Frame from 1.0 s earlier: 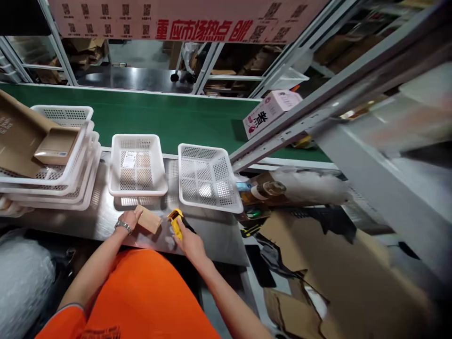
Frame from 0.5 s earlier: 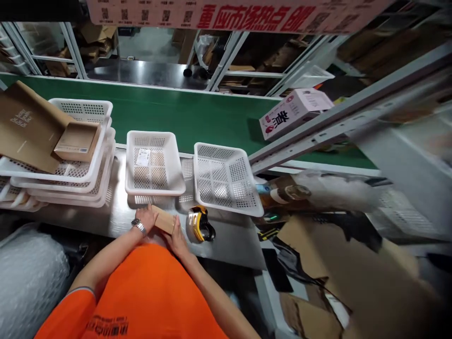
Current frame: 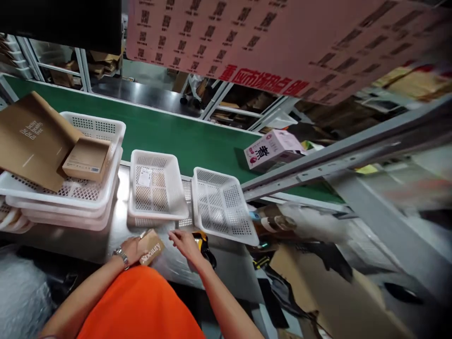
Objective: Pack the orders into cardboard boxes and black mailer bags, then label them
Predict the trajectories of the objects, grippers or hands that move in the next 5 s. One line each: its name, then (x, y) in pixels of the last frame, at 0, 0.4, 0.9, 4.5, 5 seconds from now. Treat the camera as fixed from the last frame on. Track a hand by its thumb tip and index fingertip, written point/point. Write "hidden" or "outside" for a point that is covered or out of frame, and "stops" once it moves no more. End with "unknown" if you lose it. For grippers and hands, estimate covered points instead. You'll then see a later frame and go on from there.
small brown cardboard box: (150, 248) (151, 243) (154, 238) (152, 231) (152, 231)
white shipping label: (145, 177) (145, 177) (150, 184) (216, 248) (158, 232)
left hand: (147, 253)/(144, 240) (149, 248)/(144, 240) (153, 238)/(147, 238) (165, 243)/(172, 256) (151, 235)/(151, 235)

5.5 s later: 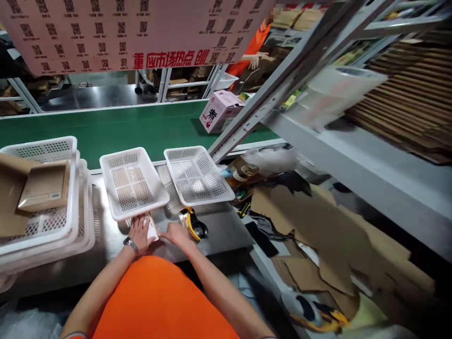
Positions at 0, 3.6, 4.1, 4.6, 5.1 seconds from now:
small brown cardboard box: (147, 231) (199, 187) stops
white shipping label: (151, 229) (200, 185) stops
small brown folding cardboard box: hidden (131, 187) (131, 187) (148, 209) (178, 248)
white plastic basket: hidden (148, 208) (137, 189) stops
left hand: (152, 237)/(149, 218) (161, 242)/(161, 231) (134, 211)/(133, 195) unknown

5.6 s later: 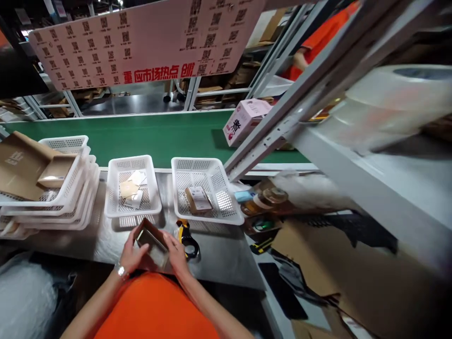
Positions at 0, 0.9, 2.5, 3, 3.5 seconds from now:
yellow and black tape dispenser: (186, 240) (186, 240) (155, 252) (161, 257) hidden
small brown folding cardboard box: (151, 244) (148, 246) (142, 248) stops
left hand: (144, 240)/(138, 226) (147, 239)/(139, 225) (145, 229)/(143, 245) unknown
right hand: (164, 233)/(157, 232) (160, 244)/(159, 236) (165, 256)/(162, 254) (165, 271)/(164, 260) unknown

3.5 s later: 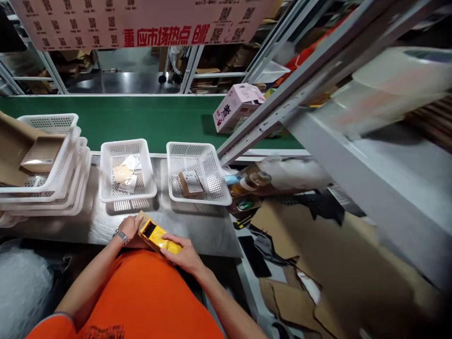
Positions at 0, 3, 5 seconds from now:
small brown folding cardboard box: (142, 231) (127, 216) (127, 216)
beige product packets: (123, 173) (131, 192) (151, 228)
left hand: (141, 216)/(140, 224) (121, 211)/(119, 204) (136, 221)/(135, 218)

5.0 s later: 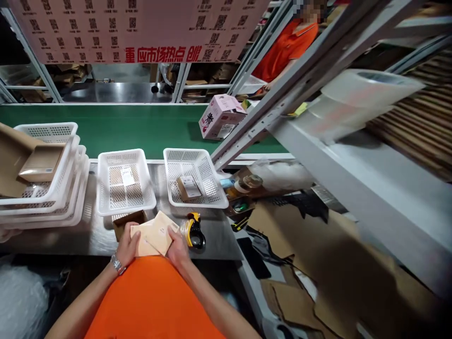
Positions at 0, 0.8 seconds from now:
beige product packets: (153, 235) (140, 216)
left hand: (139, 229)/(137, 225) (134, 218)/(132, 215)

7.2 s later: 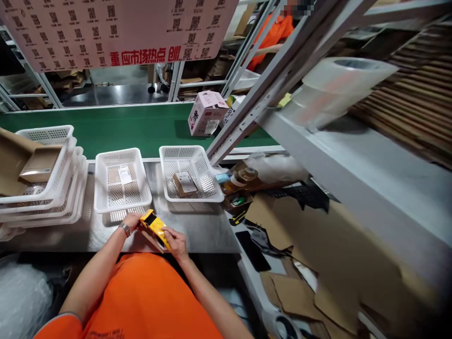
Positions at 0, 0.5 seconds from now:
right hand: (163, 230)/(158, 230) (159, 246)/(159, 235)

